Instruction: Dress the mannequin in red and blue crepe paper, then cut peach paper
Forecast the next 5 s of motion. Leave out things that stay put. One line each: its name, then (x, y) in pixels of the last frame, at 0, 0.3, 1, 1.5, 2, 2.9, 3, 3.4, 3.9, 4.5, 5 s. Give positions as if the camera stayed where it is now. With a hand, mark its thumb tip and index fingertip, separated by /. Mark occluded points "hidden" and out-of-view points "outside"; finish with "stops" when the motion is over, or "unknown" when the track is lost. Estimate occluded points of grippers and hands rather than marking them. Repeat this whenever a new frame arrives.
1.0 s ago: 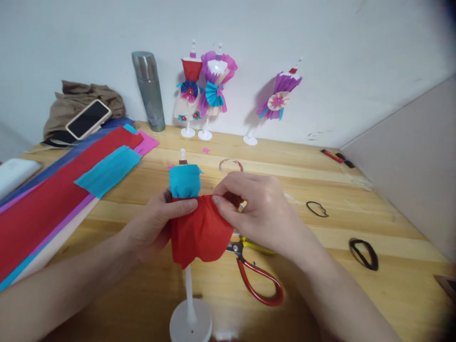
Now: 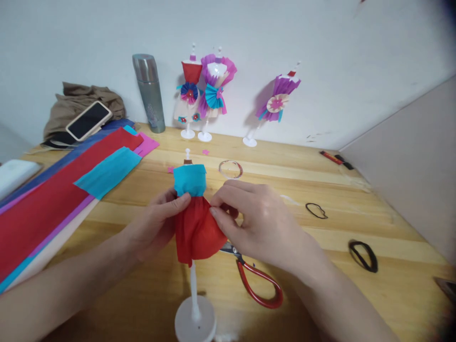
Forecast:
small white mannequin with blue paper bodice: (190, 183) (190, 183) (190, 184) (185, 180) (186, 180) (186, 181) (187, 181) (192, 182) (190, 184) (192, 193) (193, 203)
red crepe paper skirt: (198, 231) (195, 231) (199, 236) (198, 227) (187, 230) (194, 232) (196, 233) (205, 232) (209, 229) (198, 243) (193, 255)
left hand: (200, 193)/(198, 194) (200, 193)/(197, 194) (203, 195)/(198, 195) (199, 192)/(197, 192) (188, 192)/(195, 193) (189, 195)/(195, 197) (189, 194)/(198, 197) (191, 189)/(207, 192) (198, 194)/(204, 192) (194, 198)/(201, 201) (188, 210)/(202, 211)
right hand: (219, 205)/(215, 215) (216, 210)/(212, 216) (220, 203)/(221, 222) (222, 195)/(220, 206) (211, 224)/(206, 235) (216, 210)/(211, 219) (218, 207)/(212, 220) (211, 198)/(218, 206) (201, 193)/(213, 193) (206, 211)/(211, 210) (204, 221)/(210, 223)

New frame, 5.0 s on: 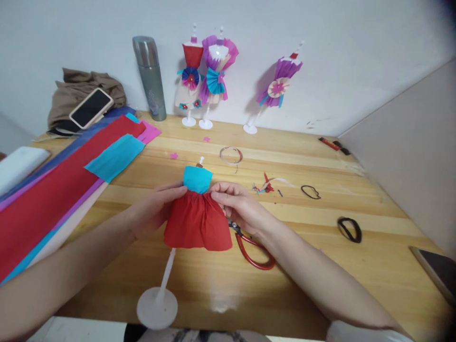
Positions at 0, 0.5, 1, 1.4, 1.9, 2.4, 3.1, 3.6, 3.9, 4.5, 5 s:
small white mannequin with blue paper bodice: (197, 181) (196, 182) (196, 182) (194, 184) (193, 187) (190, 186) (188, 184) (190, 183) (189, 182) (193, 184) (196, 186)
red crepe paper skirt: (198, 223) (194, 223) (197, 223) (195, 229) (196, 233) (191, 231) (195, 229) (198, 227) (195, 224) (195, 234) (196, 238)
left hand: (193, 186)/(206, 188) (196, 192)/(204, 188) (196, 190)/(204, 191) (197, 191)/(200, 194) (202, 198)/(201, 200) (199, 196)/(197, 200) (195, 193)/(193, 198) (196, 194)/(194, 198) (195, 192)/(193, 196) (197, 193)/(196, 199) (199, 195)/(204, 200)
right hand: (208, 195)/(212, 198) (202, 205)/(207, 199) (205, 205)/(209, 199) (203, 202)/(207, 201) (202, 202)/(205, 204) (202, 203)/(208, 203) (206, 199)/(211, 203) (209, 199)/(214, 204) (208, 198)/(213, 202) (203, 205)/(208, 208) (203, 207)/(207, 212)

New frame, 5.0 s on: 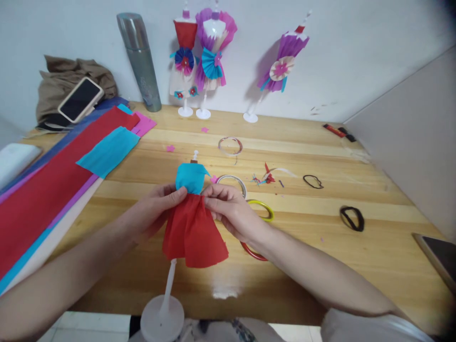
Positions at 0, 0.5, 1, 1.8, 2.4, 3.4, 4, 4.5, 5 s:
small white mannequin with blue paper bodice: (192, 180) (192, 185) (194, 177) (195, 177) (201, 179) (198, 179) (194, 178) (192, 176) (192, 172)
red crepe paper skirt: (193, 233) (192, 234) (190, 229) (189, 226) (186, 223) (182, 224) (181, 222) (178, 221) (176, 221)
left hand: (194, 188)/(201, 194) (188, 202)/(202, 198) (183, 191)/(185, 188) (185, 191)/(186, 189) (192, 189)/(195, 194) (191, 192)/(190, 194) (188, 190)/(187, 191) (183, 189)/(184, 189) (181, 185)/(187, 186)
right hand: (200, 201)/(204, 205) (198, 205)/(200, 207) (200, 198)/(205, 198) (200, 197)/(205, 201) (198, 197)/(204, 201) (195, 199)/(200, 203) (198, 196)/(196, 204) (201, 194)/(198, 194) (201, 190)/(206, 202)

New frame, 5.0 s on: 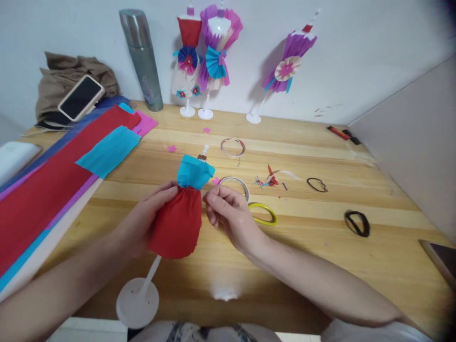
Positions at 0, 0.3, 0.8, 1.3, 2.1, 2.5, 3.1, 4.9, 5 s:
small white mannequin with blue paper bodice: (195, 174) (200, 177) (198, 177) (200, 178) (197, 173) (197, 153) (215, 159) (232, 162) (228, 165)
red crepe paper skirt: (177, 225) (183, 229) (181, 229) (179, 228) (178, 224) (190, 209) (197, 196) (211, 201) (209, 206)
left hand: (183, 188)/(189, 188) (189, 190)/(190, 190) (187, 190)/(188, 189) (187, 190)/(190, 192) (186, 184)/(189, 189) (202, 186)/(189, 166) (216, 188)/(189, 142) (212, 183)/(220, 187) (217, 192)/(220, 197)
right hand: (204, 194)/(209, 205) (198, 201)/(208, 212) (199, 203)/(207, 214) (199, 205)/(208, 213) (208, 189)/(214, 206) (206, 202)/(204, 187) (222, 194)/(217, 202) (232, 166)/(231, 172) (228, 168)/(223, 171)

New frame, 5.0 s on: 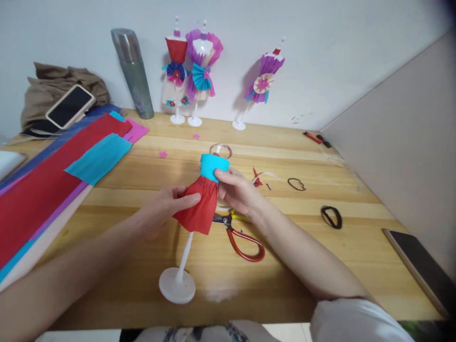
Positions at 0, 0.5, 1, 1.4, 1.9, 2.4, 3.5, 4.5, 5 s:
small white mannequin with blue paper bodice: (214, 168) (202, 183) (198, 184) (201, 179) (213, 164) (212, 170) (232, 176) (229, 173) (228, 179)
red crepe paper skirt: (198, 206) (202, 226) (196, 227) (197, 219) (211, 203) (212, 207) (223, 215) (218, 210) (220, 218)
left hand: (204, 193)/(208, 198) (208, 201)/(209, 207) (206, 202)/(211, 208) (196, 184)/(204, 200) (199, 188)/(209, 208) (216, 228)/(217, 216) (232, 262)/(224, 265) (186, 215)/(188, 220) (201, 230)/(195, 221)
right hand: (214, 171)/(210, 174) (198, 186)/(198, 188) (194, 194)/(195, 196) (199, 193)/(198, 186) (219, 177)/(216, 170) (217, 173)/(212, 168) (225, 153)/(230, 163) (223, 156)/(229, 162) (220, 156)/(235, 169)

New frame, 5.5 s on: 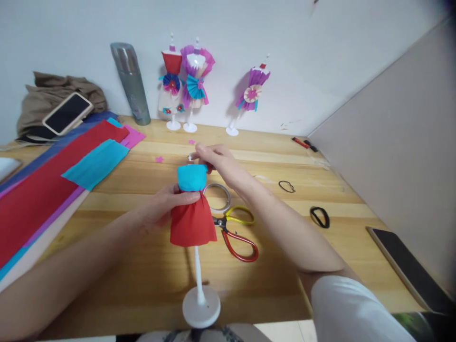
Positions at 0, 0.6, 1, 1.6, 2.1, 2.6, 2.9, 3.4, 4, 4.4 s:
small white mannequin with blue paper bodice: (192, 179) (175, 173) (179, 178) (182, 181) (174, 175) (174, 177) (174, 176) (174, 175) (166, 169) (164, 157)
red crepe paper skirt: (192, 221) (178, 212) (183, 216) (184, 221) (179, 210) (178, 211) (179, 211) (181, 210) (179, 201) (181, 195)
left hand: (205, 195)/(203, 199) (186, 185)/(185, 191) (188, 190)/(188, 197) (192, 194)/(189, 200) (183, 181)/(190, 189) (184, 181)/(189, 194) (183, 181)/(188, 195) (183, 182)/(185, 192) (179, 175)/(178, 184) (177, 166)/(179, 172)

